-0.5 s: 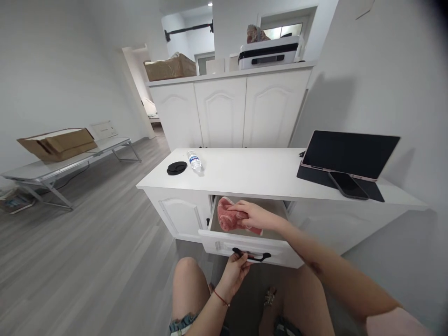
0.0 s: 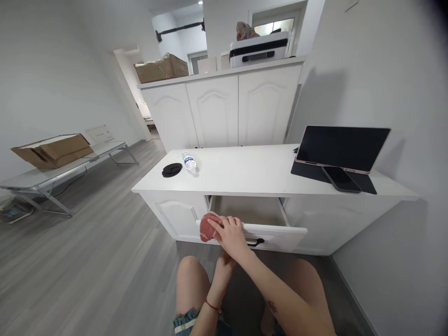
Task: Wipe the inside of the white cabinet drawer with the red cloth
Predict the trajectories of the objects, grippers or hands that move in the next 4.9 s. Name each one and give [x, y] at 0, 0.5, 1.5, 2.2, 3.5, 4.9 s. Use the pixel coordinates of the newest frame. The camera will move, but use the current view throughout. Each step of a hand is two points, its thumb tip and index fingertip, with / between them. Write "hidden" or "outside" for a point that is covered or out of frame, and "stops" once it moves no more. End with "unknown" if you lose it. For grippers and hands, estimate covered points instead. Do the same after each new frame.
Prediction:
red patterned cloth: [210, 227] [229, 225] [273, 253] [214, 237] [329, 249] [279, 314]
white drawer with black handle: [251, 235] [258, 232] [250, 234] [247, 235] [248, 232] [245, 208]
left hand: [239, 255]/[236, 248] [245, 255]/[240, 245] [244, 254]/[238, 245] [215, 274]/[214, 276] [244, 240]/[240, 240] [251, 284]/[264, 292]
right hand: [214, 234]/[207, 219] [232, 240]/[223, 229] [263, 253]/[269, 245] [219, 240]/[221, 234] [321, 252]/[326, 246] unknown

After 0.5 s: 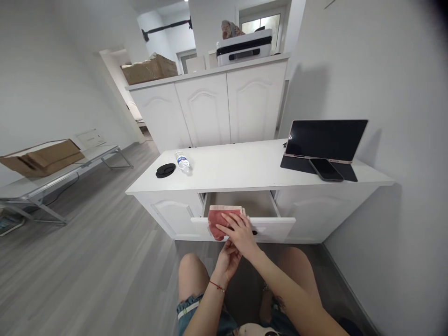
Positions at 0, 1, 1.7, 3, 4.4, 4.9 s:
red patterned cloth: [223, 220] [266, 245] [208, 234] [315, 236] [270, 298] [248, 323]
white drawer with black handle: [251, 226] [243, 228] [241, 229] [241, 226] [238, 204] [238, 204]
left hand: [239, 248]/[234, 239] [238, 247]/[232, 239] [211, 268]/[210, 270] [237, 234]/[234, 235] [244, 274]/[257, 280] [237, 325]/[237, 311]
right hand: [226, 234]/[216, 225] [256, 245]/[262, 237] [214, 236]/[216, 230] [309, 239]/[313, 233] unknown

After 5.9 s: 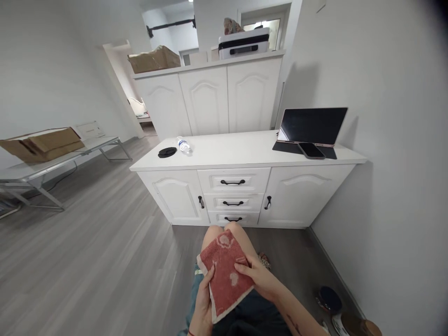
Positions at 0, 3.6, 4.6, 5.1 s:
red patterned cloth: [225, 273] [205, 212] [200, 212] [200, 215]
white drawer with black handle: [233, 202] [233, 202] [234, 207] [234, 218]
left hand: [218, 267]/[225, 259] [202, 209]/[204, 207] [191, 210]/[194, 205] [195, 213]/[196, 209]

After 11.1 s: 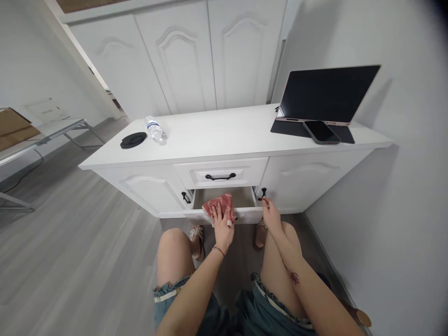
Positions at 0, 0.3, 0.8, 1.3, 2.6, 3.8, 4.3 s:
red patterned cloth: [220, 207] [244, 213] [235, 222] [222, 223] [242, 220] [189, 216] [164, 217]
white drawer with black handle: [237, 213] [223, 212] [224, 210] [224, 209] [224, 211] [222, 213] hidden
left hand: [231, 219]/[228, 206] [247, 226]/[253, 212] [240, 231]/[247, 224] [220, 232]/[229, 222] [243, 222]/[244, 215] [177, 217]/[176, 208] [161, 224]/[153, 218]
right hand: [264, 201]/[261, 198] [266, 200]/[262, 199] [257, 204]/[252, 202] [255, 206]/[251, 206] [251, 208]/[248, 206] [229, 226]/[225, 224] unknown

